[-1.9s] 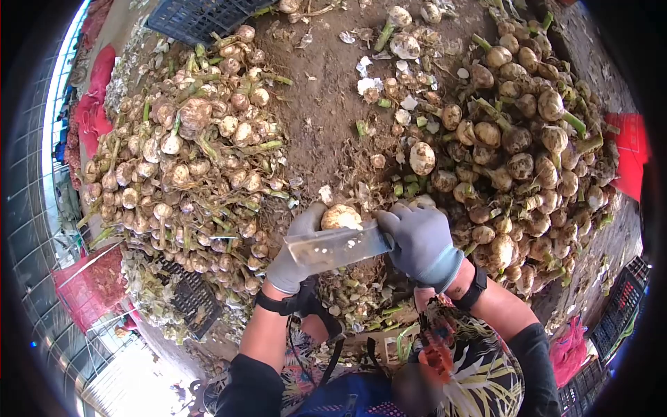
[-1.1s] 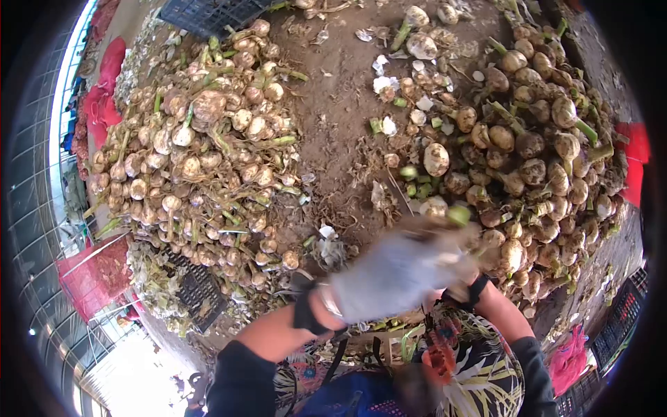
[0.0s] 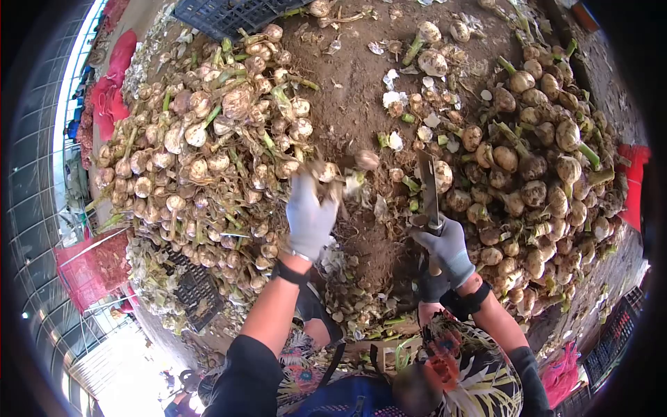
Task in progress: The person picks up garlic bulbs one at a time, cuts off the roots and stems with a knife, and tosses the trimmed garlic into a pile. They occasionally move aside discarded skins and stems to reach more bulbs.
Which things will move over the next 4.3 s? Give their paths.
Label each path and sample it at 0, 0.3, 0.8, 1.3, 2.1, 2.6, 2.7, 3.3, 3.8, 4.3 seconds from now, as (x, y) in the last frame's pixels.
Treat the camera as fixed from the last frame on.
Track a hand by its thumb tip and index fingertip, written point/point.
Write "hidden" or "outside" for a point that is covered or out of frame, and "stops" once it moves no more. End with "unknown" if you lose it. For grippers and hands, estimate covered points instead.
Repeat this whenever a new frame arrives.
steel cleaver knife: (429, 193) (433, 189) (436, 172) (375, 238) (404, 210) (440, 159) (429, 161) (366, 241) (399, 213) (412, 222)
small brownish garlic bulb: (366, 160) (396, 176) (390, 219) (383, 219) hidden hidden hidden hidden hidden hidden
small garlic bulb with thin stem: (325, 172) (329, 170) (329, 170) (329, 170) (329, 170) (386, 198) (387, 209) (376, 220) (375, 240) hidden
left hand: (339, 183)/(324, 167) (395, 188)/(382, 163) (401, 236)/(393, 205) (381, 246)/(370, 220) (476, 279)/(502, 252) (384, 209)/(388, 189) (386, 219)/(386, 190) (368, 245)/(363, 228) (374, 252)/(374, 241) (396, 184)/(390, 152)
right hand: (414, 233)/(416, 225) (416, 230)/(418, 222) (405, 226)/(403, 208) (417, 241)/(418, 234) (412, 253)/(411, 247) (406, 206)/(404, 196) (401, 209)/(398, 197) (410, 242)/(407, 233) (405, 247)/(407, 235) (403, 252)/(402, 248)

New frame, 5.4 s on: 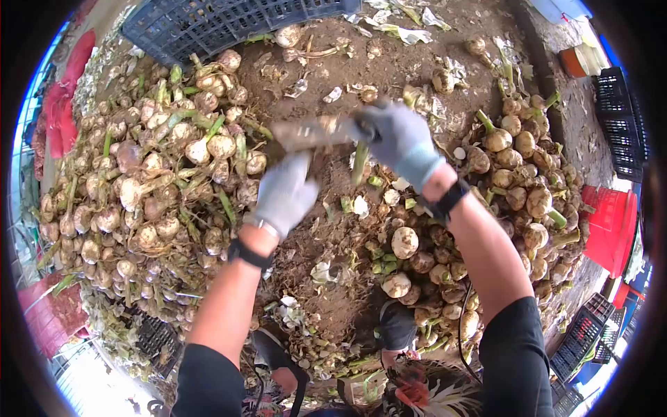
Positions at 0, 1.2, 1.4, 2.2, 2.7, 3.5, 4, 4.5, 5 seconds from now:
steel cleaver knife: (321, 131) (358, 262) (414, 258) (382, 259) (402, 226) (340, 298) (369, 254) (367, 274) (379, 251)
large garlic bulb with green stem: hidden (348, 360) (358, 322) (518, 336) hidden hidden hidden hidden hidden
garlic bulb with curved stem: (344, 97) (344, 97) (344, 97) (344, 97) (301, 214) (346, 273) (345, 307) (332, 294) (508, 308)
dirty garlic bulb with green stem: hidden hidden hidden hidden hidden (249, 247) (249, 247) (249, 247) (245, 234)
left hand: (316, 174)/(312, 163) (361, 361)/(354, 325) (359, 328)/(358, 303) (376, 261)/(393, 206) (303, 236)/(298, 208) (352, 306)/(337, 281) (364, 339)/(345, 294) (365, 344)/(374, 336) (241, 242)/(245, 221)
right hand: (365, 134)/(356, 122) (379, 290)/(377, 284) (375, 308)/(364, 296) (372, 299)/(372, 291) (370, 274)/(369, 264) (380, 303)/(380, 296) (388, 287)/(389, 281) (377, 302)/(378, 293) (370, 297)/(372, 290)

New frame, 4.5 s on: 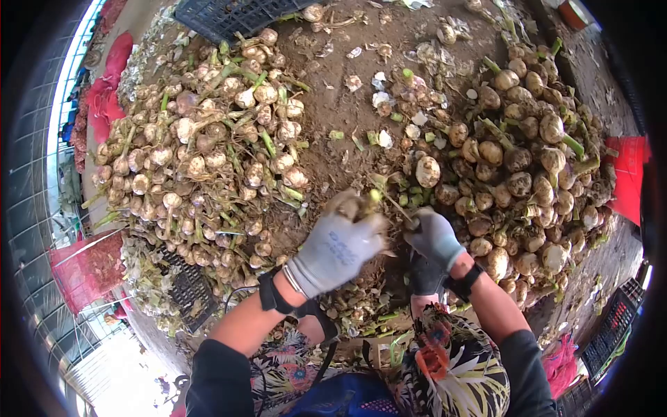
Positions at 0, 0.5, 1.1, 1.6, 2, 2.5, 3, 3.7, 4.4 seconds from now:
steel cleaver knife: (394, 203) (400, 172) (375, 182) (373, 186) (359, 189) (392, 197) (412, 147) (352, 228) (388, 203)
garlic bulb with curved stem: (357, 212) (535, 234) stops
dirty garlic bulb with green stem: (281, 164) (282, 161) (353, 198) (359, 226) (351, 220) (528, 240) hidden hidden hidden
pinkish garlic bulb: (295, 178) (295, 178) (295, 178) (295, 178) (295, 178) (329, 185) (364, 192) (360, 204) (356, 221)
left hand: (384, 250)/(392, 241) (278, 171)/(283, 153) (369, 222)/(359, 189) (373, 246)/(361, 211) (360, 244)/(369, 230) (355, 202)/(368, 165) (377, 218)/(365, 188) (361, 236)/(350, 201) (374, 257)/(384, 248)
right hand: (403, 231)/(405, 224) (394, 217)/(397, 212) (382, 215)/(384, 204) (402, 216)/(400, 209) (386, 223)/(385, 210) (394, 241)/(396, 238) (382, 189)/(379, 189) (394, 228)/(391, 219) (401, 232)/(398, 221)

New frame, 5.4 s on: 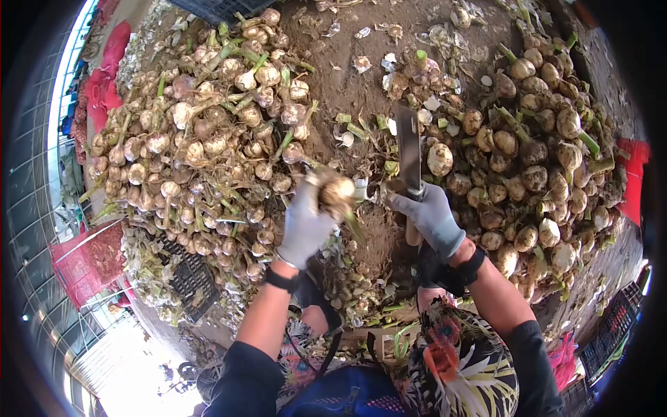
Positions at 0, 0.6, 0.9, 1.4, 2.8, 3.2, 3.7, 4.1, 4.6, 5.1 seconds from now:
steel cleaver knife: (410, 153) (347, 216) (343, 227) (362, 229) (415, 160) (388, 151) (353, 224) (394, 194) (371, 205) (397, 180)
garlic bulb with thick roots: (336, 191) (353, 194) (355, 200) (361, 211) hidden hidden hidden hidden hidden hidden
small pinkish garlic bulb: (293, 153) (293, 153) (293, 153) (293, 153) (297, 151) (359, 198) (358, 205) (362, 233) (516, 285) hidden
tan garlic bulb: (281, 182) (281, 182) (281, 182) (281, 182) (281, 182) (281, 182) (281, 182) (281, 182) (281, 182) (314, 184)
left hand: (340, 204)/(329, 176) (345, 227)/(338, 206) (343, 232)/(331, 209) (358, 241)/(358, 232) (317, 162)/(311, 166) (373, 217)/(370, 193) (356, 232)/(343, 204) (377, 240)/(367, 210) (439, 260)/(451, 242) (320, 194)/(309, 179)
right hand: (389, 199)/(389, 192) (393, 221)/(390, 208) (392, 228)/(388, 216) (396, 223)/(390, 211) (405, 204)/(407, 198) (375, 203)/(374, 185) (395, 227)/(393, 217) (398, 216)/(396, 204) (394, 250)/(392, 241) (398, 225)/(400, 215)

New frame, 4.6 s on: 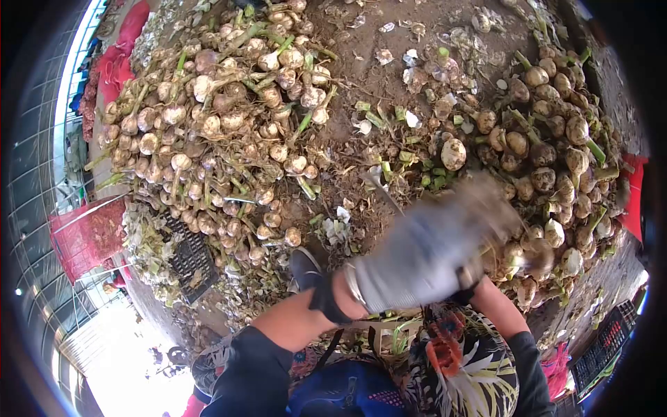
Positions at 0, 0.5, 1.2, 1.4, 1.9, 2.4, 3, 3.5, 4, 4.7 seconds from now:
steel cleaver knife: (384, 193) (412, 169) (420, 123) (403, 124) (357, 210) (415, 155) (383, 184) (415, 159) (416, 142) (361, 210)
tan garlic bulb: (297, 164) (330, 166) (366, 169) (363, 174) (368, 185) (380, 196) (461, 221) hidden hidden hidden
small garlic bulb with long green stem: (278, 152) (278, 152) (278, 152) (278, 152) (278, 152) (278, 152) (278, 152) (315, 168) (353, 186) (375, 187)
left hand: (456, 241)/(469, 223) (334, 178)/(324, 162) (359, 186)/(354, 172) (374, 200)/(370, 176) (363, 216)/(349, 179) (387, 217)/(378, 185) (423, 204)/(462, 186) (309, 175)/(308, 159) (362, 192)/(349, 166) (369, 212)/(358, 193)
right hand: (404, 239)/(402, 231) (410, 213)/(412, 205) (384, 171)/(382, 162) (378, 178)/(379, 162) (409, 213)/(407, 199) (411, 201)/(413, 187) (388, 230)/(388, 228) (403, 205)/(405, 199) (385, 191)/(383, 182) (407, 216)/(406, 205)

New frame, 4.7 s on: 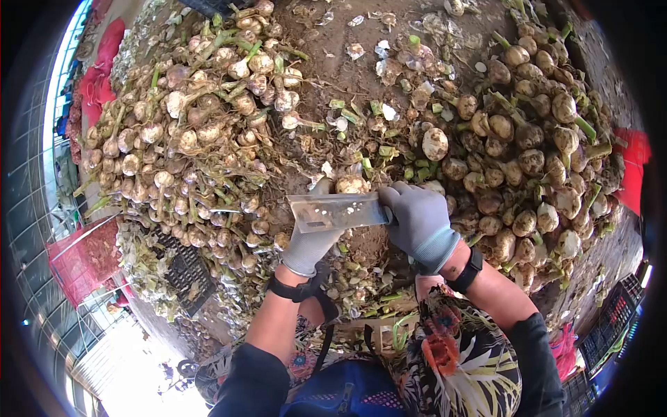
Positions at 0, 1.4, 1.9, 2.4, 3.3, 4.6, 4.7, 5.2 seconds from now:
steel cleaver knife: (341, 212) (411, 143) (403, 114) (348, 204) (371, 179) (341, 191) (340, 192) (339, 200)
small pale garlic bulb: (291, 121) (292, 117) (356, 168) (350, 179) (455, 198) hidden hidden hidden
whitish garlic bulb with green stem: (286, 100) (286, 100) (286, 100) (286, 100) (286, 100) (354, 163) (355, 165) (353, 172)
left hand: (350, 213)/(337, 194) (299, 125)/(282, 125) (369, 188)/(365, 164) (347, 208)/(336, 177) (419, 203)/(436, 183) (348, 194)/(333, 157) (345, 197)/(327, 163) (353, 207)/(333, 165)
right hand: (389, 213)/(386, 202) (401, 188)/(403, 182) (375, 173)/(372, 160) (397, 200)/(394, 193) (377, 228)/(376, 220) (388, 194)/(387, 182) (390, 192)/(388, 180) (387, 197)/(384, 183)

